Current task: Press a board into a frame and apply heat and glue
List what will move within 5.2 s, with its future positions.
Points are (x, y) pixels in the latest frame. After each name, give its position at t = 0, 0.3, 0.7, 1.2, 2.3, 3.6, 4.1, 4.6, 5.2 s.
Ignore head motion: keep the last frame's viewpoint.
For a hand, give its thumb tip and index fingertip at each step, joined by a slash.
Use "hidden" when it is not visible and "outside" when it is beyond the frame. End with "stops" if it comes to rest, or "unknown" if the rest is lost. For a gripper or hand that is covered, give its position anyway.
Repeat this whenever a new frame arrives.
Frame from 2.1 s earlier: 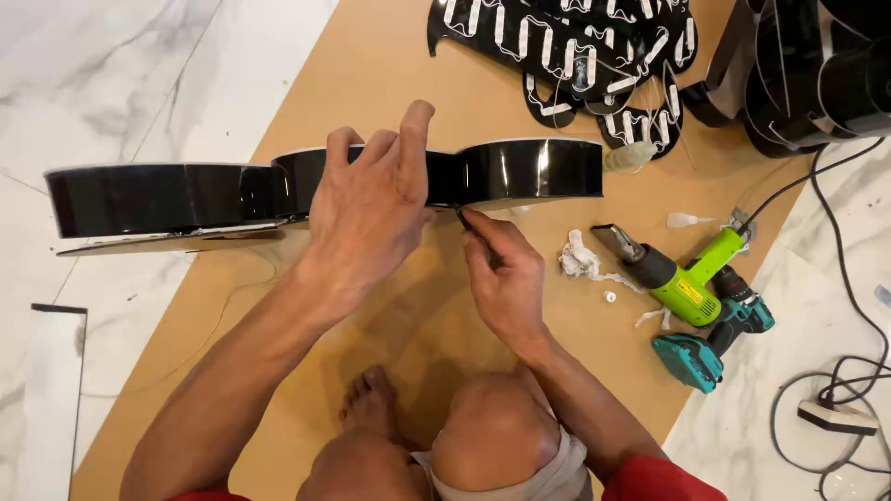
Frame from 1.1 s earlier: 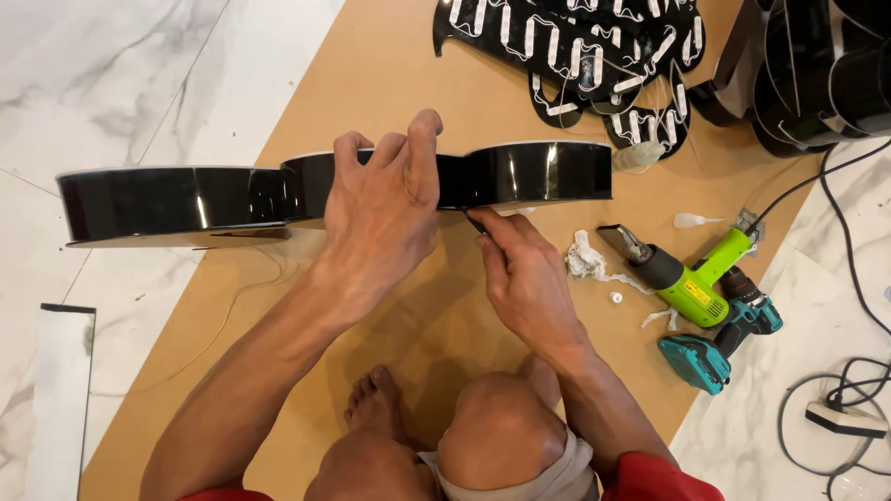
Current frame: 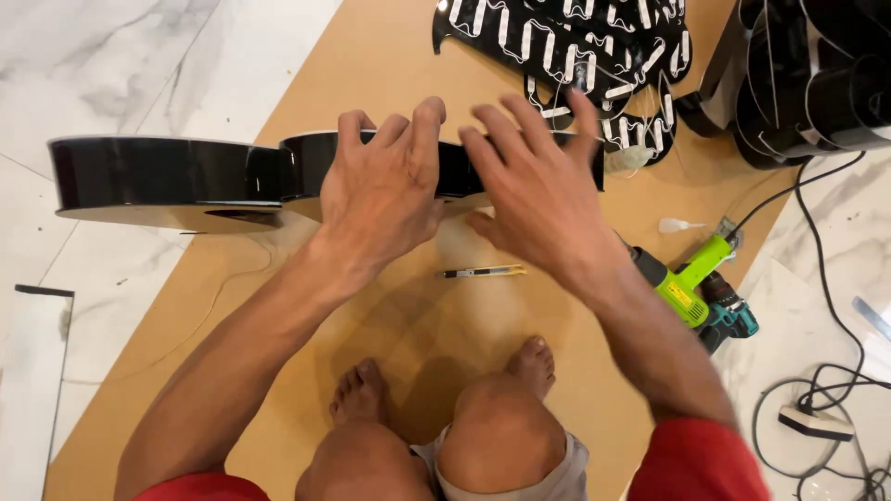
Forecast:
left hand: (418, 203)/(435, 121) (423, 206)/(437, 128) (431, 216)/(461, 189) (474, 250)/(454, 199) (466, 265)/(452, 199) (451, 269)/(448, 204) (380, 191)/(379, 142) (395, 214)/(416, 156) (399, 203)/(421, 191)
right hand: (478, 215)/(473, 124) (464, 195)/(461, 146) (459, 190)/(467, 154) (455, 203)/(463, 148) (460, 202)/(457, 143) (440, 205)/(437, 145) (442, 208)/(450, 151) (441, 210)/(441, 137) (439, 210)/(440, 131)

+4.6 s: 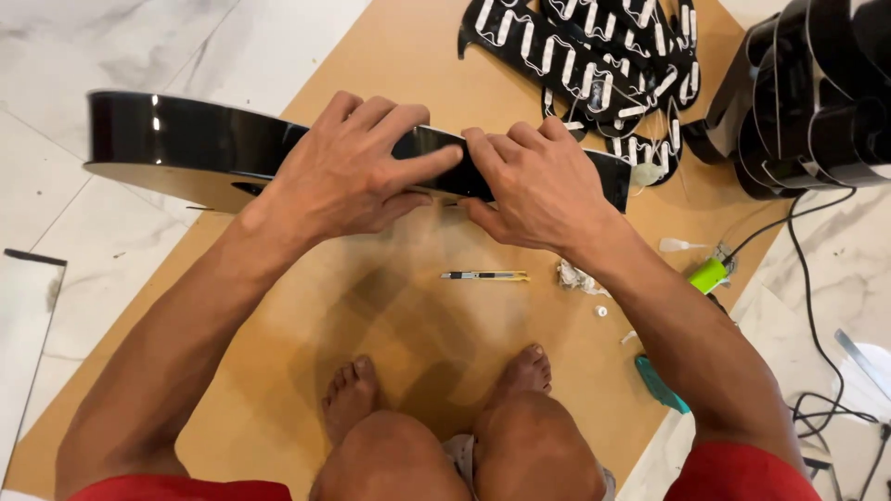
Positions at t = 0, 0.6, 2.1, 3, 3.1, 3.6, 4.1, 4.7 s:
black letter-shaped frame with tan backing board: (362, 160) (363, 162) (357, 164) (361, 217) (362, 222) (365, 250) (364, 231) (351, 153)
left hand: (421, 200)/(454, 141) (427, 190)/(455, 177) (437, 201)/(461, 176) (447, 296)/(445, 235) (449, 299)/(439, 240) (414, 308)/(437, 287) (437, 285)/(427, 225) (438, 273)/(428, 269)
right hand: (467, 201)/(475, 128) (464, 201)/(473, 123) (520, 216)/(563, 139) (539, 263)/(572, 231) (545, 268)/(569, 238) (548, 297)/(563, 276) (537, 270)/(569, 235) (515, 213)/(533, 129)

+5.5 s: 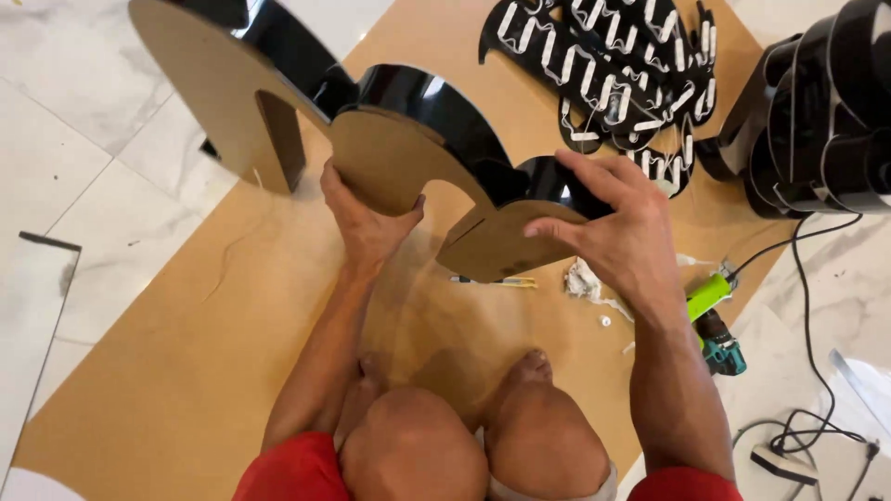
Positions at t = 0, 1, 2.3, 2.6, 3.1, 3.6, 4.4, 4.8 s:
black letter-shaped frame with tan backing board: (383, 139) (356, 160) stops
green heat gun: (703, 298) (703, 298) (703, 298) (758, 281) (820, 308) (759, 385) (631, 366) (605, 386)
small white glue bottle: (542, 226) (542, 226) (542, 226) (542, 226) (542, 226) (542, 226) (556, 231) (620, 240)
left hand: (421, 200)/(332, 160) (370, 213)/(353, 131) (395, 210)/(390, 138) (425, 259)/(421, 204) (464, 251)/(477, 211) (466, 282)/(468, 230) (549, 236)/(560, 229) (612, 245)/(616, 236)
right hand: (525, 236)/(557, 154) (466, 231)/(478, 216) (717, 349)/(727, 337) (699, 326)/(681, 296) (713, 344)/(696, 316) (752, 385)/(748, 367) (640, 395)/(653, 393) (637, 416)/(628, 405)

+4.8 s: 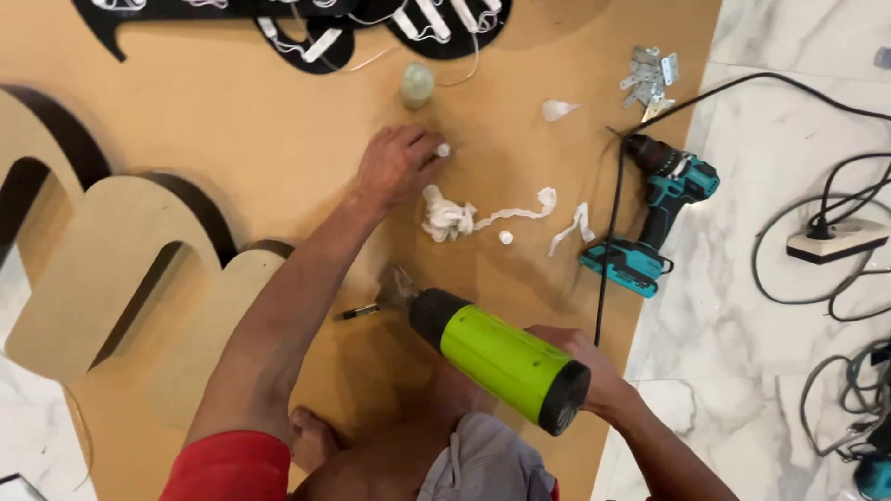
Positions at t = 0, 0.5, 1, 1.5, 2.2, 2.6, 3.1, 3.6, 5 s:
green heat gun: (487, 354) (478, 335) (459, 334) (459, 325) (470, 310) (450, 239) (382, 207) (378, 210) (377, 196)
translucent yellowish spray bottle: (416, 86) (416, 86) (489, 87) (536, 143) (522, 153) stops
left hand: (443, 158)/(441, 143) (409, 153)/(408, 137) (490, 110)/(484, 60) (520, 155)/(532, 126) (268, 180)/(257, 133) (278, 362)/(195, 314) (265, 368)/(202, 315) (267, 364)/(202, 309) (225, 302)/(163, 263)
right hand: (535, 369)/(523, 360) (515, 350)/(528, 350) (494, 354)/(510, 349) (497, 352)/(507, 341) (528, 300)/(516, 296) (456, 299)/(446, 291) (401, 250)/(397, 257) (389, 233)/(388, 253) (394, 201)/(384, 241)

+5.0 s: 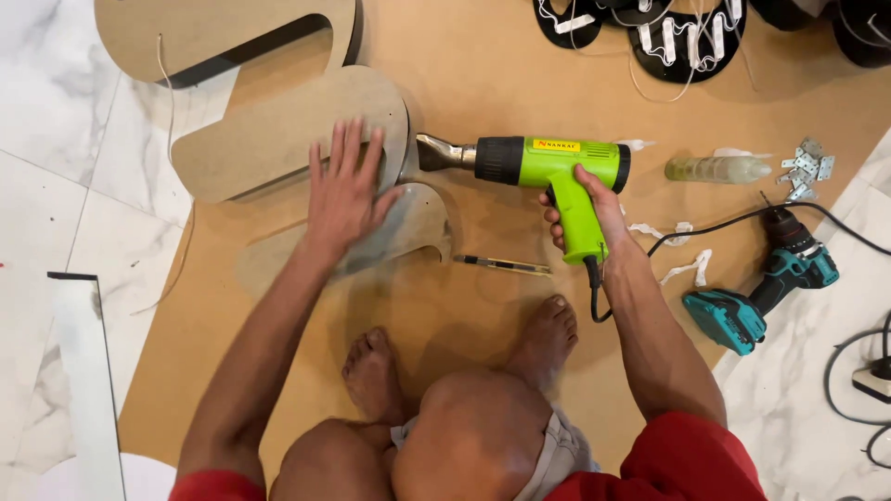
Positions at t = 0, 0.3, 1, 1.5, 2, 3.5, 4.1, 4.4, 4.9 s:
green heat gun: (553, 163) (558, 164) (545, 161) (543, 163) (545, 157) (543, 129) (550, 125) (556, 127) (553, 135)
left hand: (402, 190)/(378, 131) (404, 161)/(391, 105) (391, 167)/(389, 104) stops
right hand: (576, 170)/(540, 203) (584, 171)/(547, 202) (571, 167)/(539, 202) (569, 169)/(538, 205) (573, 160)/(544, 200) (572, 128)/(546, 148) (579, 129)/(555, 150) (585, 134)/(554, 175) (583, 140)/(556, 162)

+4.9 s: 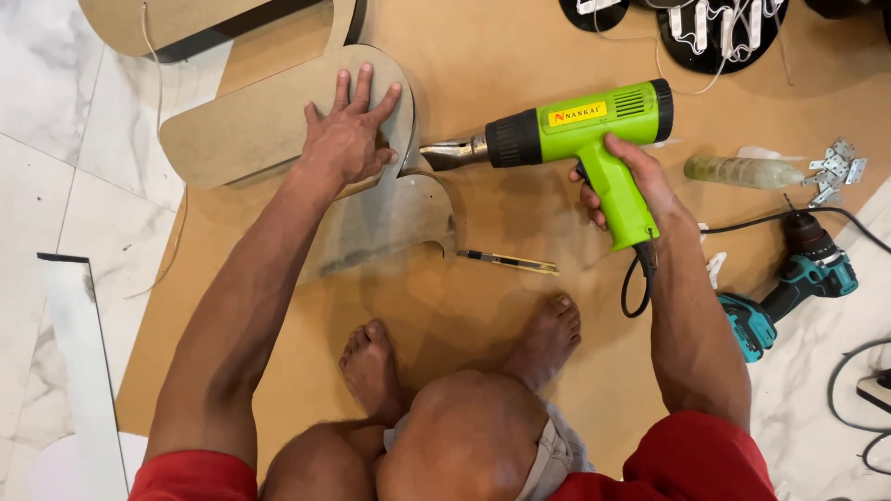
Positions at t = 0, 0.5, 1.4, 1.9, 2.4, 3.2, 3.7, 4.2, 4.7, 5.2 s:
green heat gun: (574, 128) (567, 126) (572, 126) (578, 129) (566, 121) (559, 124) (564, 124) (556, 120) (558, 122) (571, 114)
right hand: (607, 135)/(575, 156) (601, 135)/(570, 153) (603, 136)/(574, 155) (608, 127)/(570, 166) (598, 114)/(577, 154) (589, 122)/(566, 159) (595, 120)/(562, 164) (589, 113)/(555, 162) (592, 115)/(555, 164) (604, 116)/(565, 158)

